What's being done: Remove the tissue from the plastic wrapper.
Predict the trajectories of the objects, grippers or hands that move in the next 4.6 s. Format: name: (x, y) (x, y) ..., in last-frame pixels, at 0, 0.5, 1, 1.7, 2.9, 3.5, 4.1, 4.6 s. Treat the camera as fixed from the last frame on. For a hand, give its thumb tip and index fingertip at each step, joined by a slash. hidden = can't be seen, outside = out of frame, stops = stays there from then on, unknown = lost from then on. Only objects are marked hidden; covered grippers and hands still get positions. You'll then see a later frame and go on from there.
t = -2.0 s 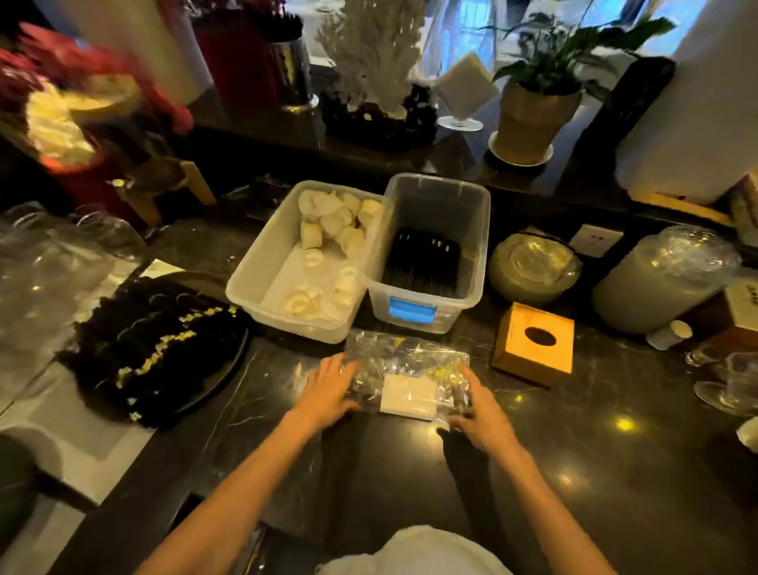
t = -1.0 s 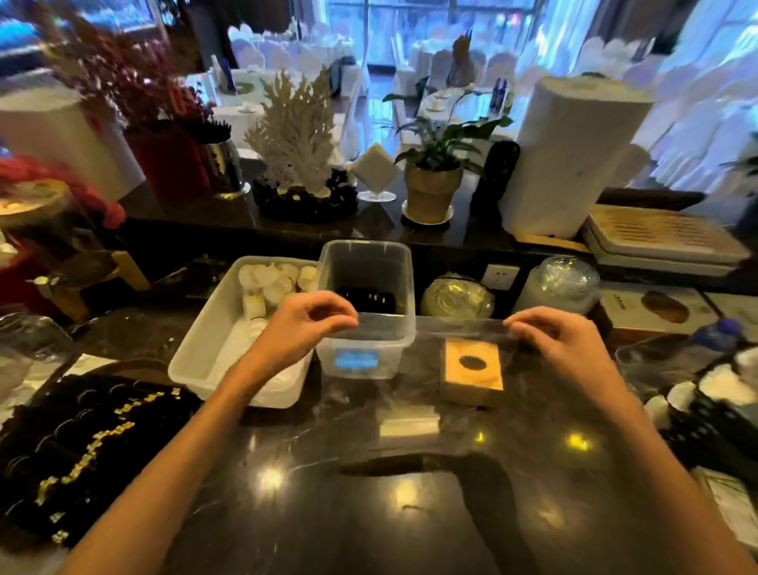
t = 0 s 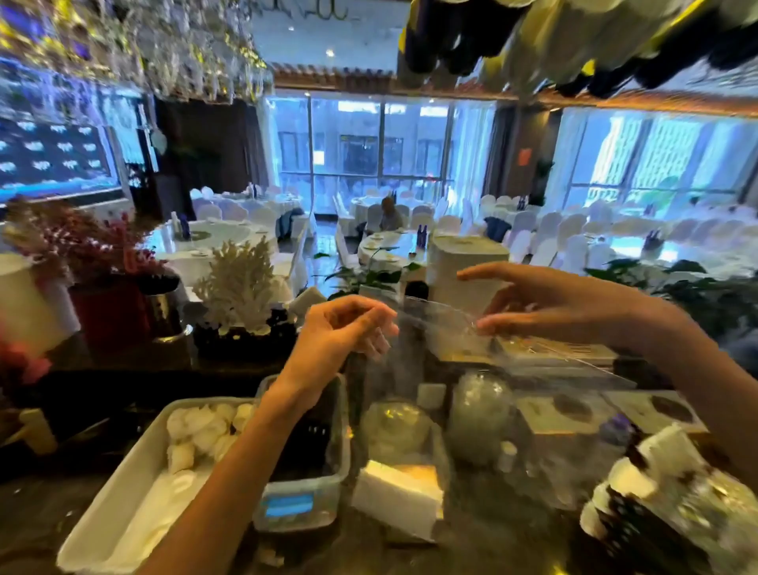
clear plastic wrapper: (456, 415) (437, 368) (395, 365) (335, 379) (427, 346) (440, 371) (433, 387) (418, 542)
white tissue stack: (398, 499) (396, 451) (377, 455) (317, 435) (442, 427) (463, 446) (427, 484) outside
left hand: (385, 313)/(393, 318) (381, 267)/(390, 272) (364, 262)/(371, 254) (336, 283)/(348, 270) (375, 269)/(372, 260) (453, 272)/(452, 266) (419, 285)/(407, 299) (427, 478)/(420, 480)
right hand: (484, 326)/(451, 278) (539, 278)/(518, 256) (382, 224)/(385, 217) (355, 246)/(364, 244) (469, 313)/(512, 243) (466, 341)/(522, 265) (491, 383)/(474, 356) (497, 500)/(494, 476)

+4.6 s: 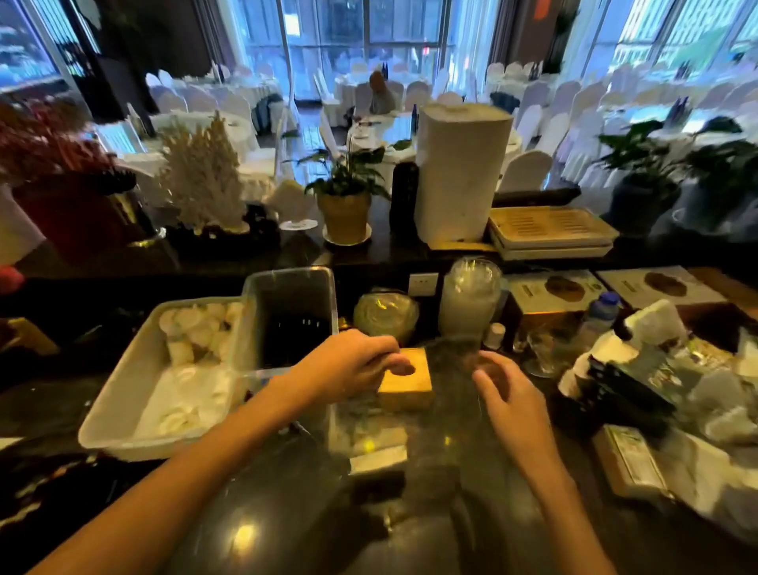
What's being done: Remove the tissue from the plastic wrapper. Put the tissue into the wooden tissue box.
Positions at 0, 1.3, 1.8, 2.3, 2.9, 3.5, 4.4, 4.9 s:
clear plastic wrapper: (397, 415) (401, 495) (404, 478) (389, 473) (367, 466) (363, 510) (271, 536) (269, 526)
white tissue stack: (378, 453) (378, 478) (361, 492) (347, 503) (495, 402) (495, 469) (503, 504) (499, 494)
left hand: (405, 359)/(399, 362) (389, 423)/(377, 421) (413, 440)/(411, 429) (392, 444)/(392, 430) (325, 382)/(341, 367) outside (359, 536)/(354, 500) (370, 394)/(358, 383)
right hand: (479, 375)/(477, 354) (431, 558)/(414, 533) unknown

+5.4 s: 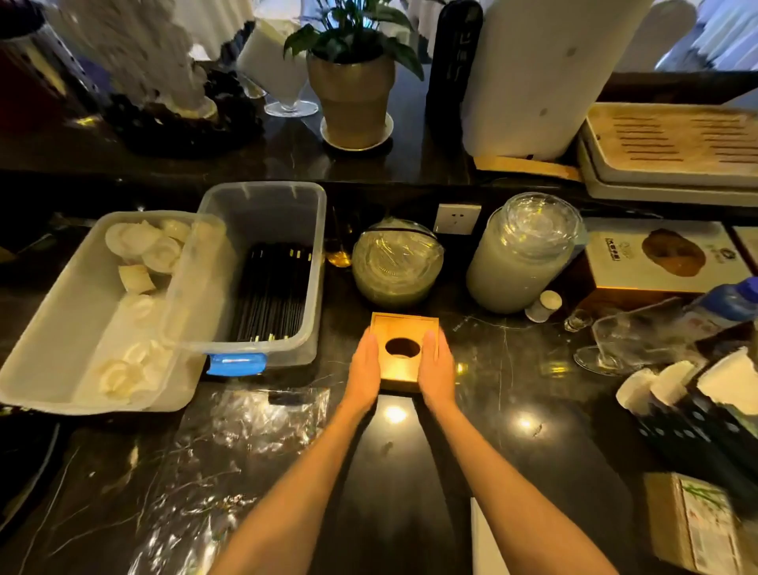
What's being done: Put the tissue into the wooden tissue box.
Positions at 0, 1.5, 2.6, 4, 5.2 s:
white tissue stack: (486, 543) (486, 543) (503, 553) outside (525, 506)
wooden tissue box: (403, 351) (398, 539) (404, 535) (404, 535) (405, 546)
left hand: (373, 337)/(381, 330) (361, 522)/(365, 494) (497, 544)/(502, 486) outside (376, 502)/(383, 483)
right hand: (432, 333)/(426, 328) outside/(401, 502) outside outside (530, 513)/(527, 478)

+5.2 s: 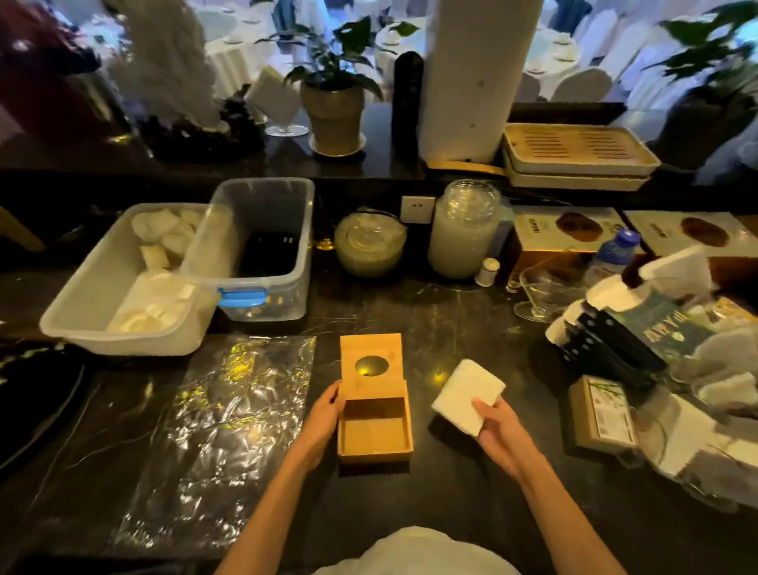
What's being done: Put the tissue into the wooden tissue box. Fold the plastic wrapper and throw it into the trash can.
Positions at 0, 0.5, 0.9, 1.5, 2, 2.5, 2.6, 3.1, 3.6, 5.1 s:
clear plastic wrapper: (225, 439) (225, 439) (225, 439) (225, 439) (225, 439) (225, 439) (225, 439) (225, 439) (225, 439) (231, 424)
white tissue stack: (468, 396) (370, 434) (367, 437) (353, 437) (371, 431) (371, 431) (371, 431) (372, 420) (380, 295) hidden
wooden tissue box: (374, 421) (375, 420) (374, 423) (374, 420) (371, 419) (373, 419) (372, 420) (375, 419) (382, 299) (380, 288)
left hand: (352, 393)/(357, 380) (339, 404)/(348, 387) (338, 405)/(347, 385) (338, 403)/(344, 383) (338, 377)/(358, 368) (325, 373)/(351, 372) (329, 378)/(361, 390) (358, 411)/(339, 385) (372, 300)/(365, 286) (196, 424)/(177, 403)
right hand: (472, 401)/(472, 383) (376, 429)/(362, 418) (360, 431)/(358, 415) (360, 439)/(351, 407) (410, 367)/(387, 366) (428, 369)/(398, 373) (419, 374)/(391, 386) (391, 411)/(405, 384) (397, 302)/(402, 280) (281, 429)/(280, 421)

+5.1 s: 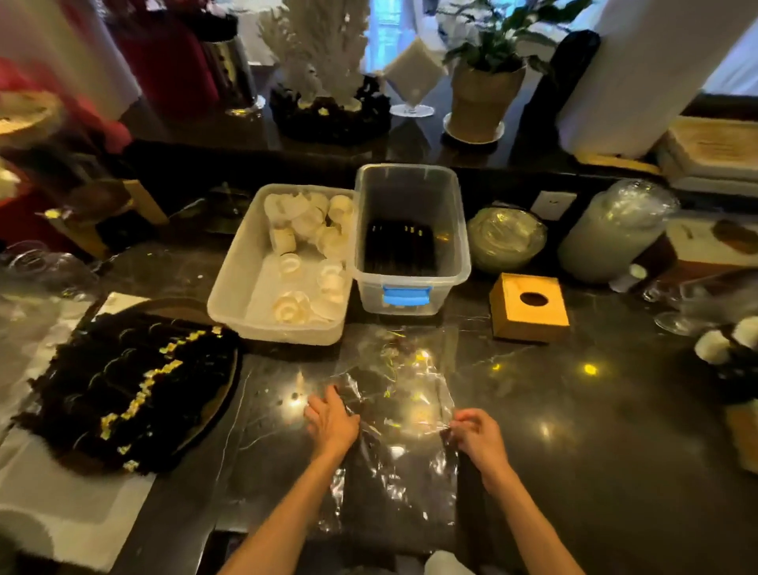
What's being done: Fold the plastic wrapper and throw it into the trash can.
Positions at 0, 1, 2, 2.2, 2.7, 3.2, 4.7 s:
clear plastic wrapper: (397, 421) (573, 355) outside outside (696, 66) (694, 69) (615, 99)
left hand: (359, 418)/(335, 394) (534, 310)/(539, 300) (608, 5)/outside (595, 7)/outside outside outside (561, 21)/outside
right hand: (451, 432)/(452, 424) (692, 338)/(676, 321) outside outside outside outside outside

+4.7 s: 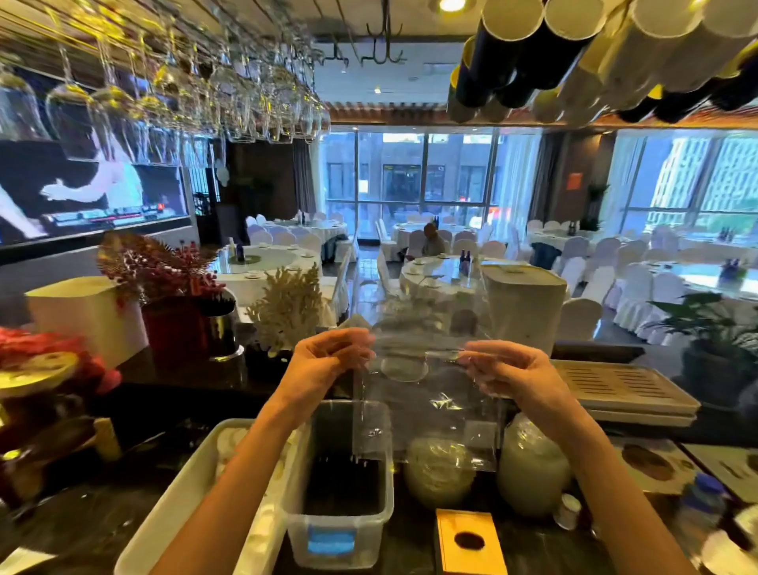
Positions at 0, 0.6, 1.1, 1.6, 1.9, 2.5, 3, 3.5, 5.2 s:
clear plastic wrapper: (424, 379) (413, 392) (374, 405) (441, 523) outside hidden hidden outside hidden
left hand: (364, 352)/(369, 334) (398, 376)/(407, 359) (360, 404)/(355, 390) (409, 514)/(420, 514) outside unknown
right hand: (477, 363)/(466, 348) (441, 326)/(418, 319) (390, 405)/(399, 374) (481, 544)/(482, 526) outside unknown

